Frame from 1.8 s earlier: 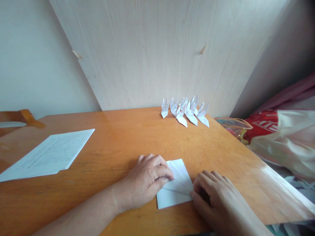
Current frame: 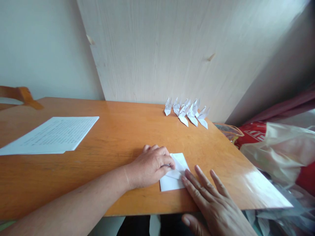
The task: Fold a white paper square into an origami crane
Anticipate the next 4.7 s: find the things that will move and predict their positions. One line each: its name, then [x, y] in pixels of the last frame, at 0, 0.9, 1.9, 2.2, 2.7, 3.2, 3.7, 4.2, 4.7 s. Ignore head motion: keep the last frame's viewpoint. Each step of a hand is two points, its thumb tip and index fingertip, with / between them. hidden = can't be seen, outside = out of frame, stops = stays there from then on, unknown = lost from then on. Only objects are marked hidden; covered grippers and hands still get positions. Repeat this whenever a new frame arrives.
left hand: [169, 168]/[174, 171] [169, 173]/[172, 176] [176, 175]/[174, 175] [173, 174]/[174, 171] [163, 172]/[171, 172] [156, 173]/[168, 164] [162, 167]/[171, 161] [163, 169]/[173, 165] [165, 170]/[173, 166]
right hand: [188, 215]/[183, 178] [188, 219]/[182, 181] [190, 211]/[181, 181] [191, 210]/[182, 181] [191, 211]/[183, 183] [190, 210]/[182, 183] [191, 209]/[183, 182] [195, 208]/[185, 181] [202, 189]/[187, 183]

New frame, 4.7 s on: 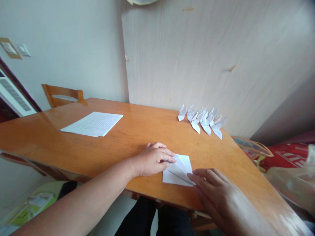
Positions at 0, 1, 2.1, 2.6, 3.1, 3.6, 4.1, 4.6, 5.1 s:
left hand: [169, 166]/[178, 164] [170, 165]/[178, 165] [169, 165]/[178, 165] [169, 165]/[177, 164] [170, 164]/[178, 164] [167, 162]/[178, 155] [167, 162]/[174, 159] [166, 163]/[175, 155] [164, 165]/[175, 153]
right hand: [201, 189]/[188, 182] [191, 177]/[181, 184] [205, 192]/[189, 191] [213, 197]/[191, 190] [212, 197]/[199, 194] [192, 217]/[186, 192] [192, 218]/[184, 190] [204, 194]/[199, 174] [189, 173]/[190, 157]

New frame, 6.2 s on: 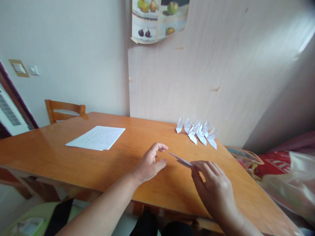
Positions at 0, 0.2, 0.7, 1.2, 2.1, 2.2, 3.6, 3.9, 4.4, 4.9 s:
folded white paper square: [181, 160] [181, 168] [174, 175] [171, 175] [173, 178] [172, 178] [171, 175] stops
left hand: [165, 160]/[168, 150] [166, 156]/[167, 154] [163, 167]/[169, 163] [161, 165]/[168, 166] [157, 186]/[162, 189] [156, 186]/[161, 189] [161, 184]/[157, 188] stops
right hand: [193, 170]/[190, 167] [190, 178]/[186, 174] [187, 180]/[183, 174] [195, 186]/[184, 173] [187, 192]/[180, 192] [186, 190]/[181, 192] [181, 177]/[184, 183] [181, 177]/[184, 184] [180, 177]/[185, 184] [182, 178]/[185, 180]

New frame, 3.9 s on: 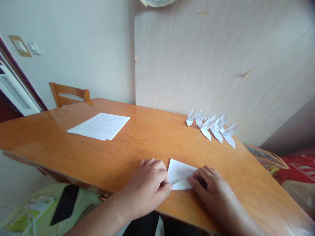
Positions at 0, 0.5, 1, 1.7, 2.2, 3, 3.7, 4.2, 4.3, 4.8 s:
left hand: [169, 184]/[163, 189] [167, 185]/[163, 189] [166, 185]/[163, 189] [165, 179]/[164, 190] [168, 185]/[163, 188] [162, 185]/[170, 186] [184, 190]/[186, 184] [179, 191]/[189, 183] [178, 191]/[190, 182] [180, 191]/[192, 180]
right hand: [192, 178]/[196, 186] [191, 178]/[196, 186] [193, 179]/[196, 182] [192, 179]/[193, 185] [192, 179]/[193, 186] [192, 179]/[193, 184] [191, 178]/[193, 185] [195, 176]/[194, 181] [196, 176]/[194, 181] [203, 202]/[190, 185]

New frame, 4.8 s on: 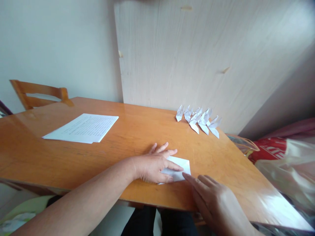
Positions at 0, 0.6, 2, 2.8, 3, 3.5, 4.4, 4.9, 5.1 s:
left hand: [174, 183]/[184, 172] [173, 183]/[182, 172] [170, 177]/[184, 172] [171, 180]/[180, 177] [172, 180]/[183, 174] [171, 176]/[183, 173] [170, 174]/[181, 170] [169, 165]/[176, 161] [162, 165]/[172, 167]
right hand: [194, 190]/[183, 176] [203, 198]/[189, 181] [182, 179]/[185, 185] [171, 181]/[172, 185] [170, 182]/[171, 186] [164, 184]/[169, 191] [192, 188]/[185, 180] [188, 175]/[184, 173] [190, 172]/[184, 165]

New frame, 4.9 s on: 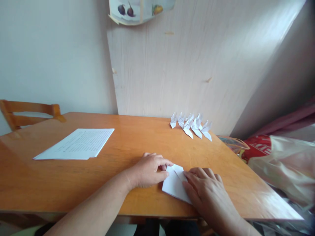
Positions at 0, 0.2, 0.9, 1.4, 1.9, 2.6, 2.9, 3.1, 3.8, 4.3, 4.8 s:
folded white paper square: [176, 182] [179, 179] [182, 181] [182, 178] [183, 177] [186, 179] stops
left hand: [168, 173]/[174, 168] [161, 174]/[171, 174] [168, 182]/[177, 179] [181, 188]/[175, 182] [179, 179]/[177, 183] [177, 177]/[179, 178] stops
right hand: [187, 181]/[183, 179] [188, 177]/[183, 171] [184, 202]/[183, 177] [183, 201]/[185, 187] [185, 199]/[186, 189] [206, 198]/[196, 189] [211, 196]/[204, 199] [206, 196]/[204, 200] [204, 193]/[204, 200] [209, 194]/[209, 202] [204, 191]/[204, 200]

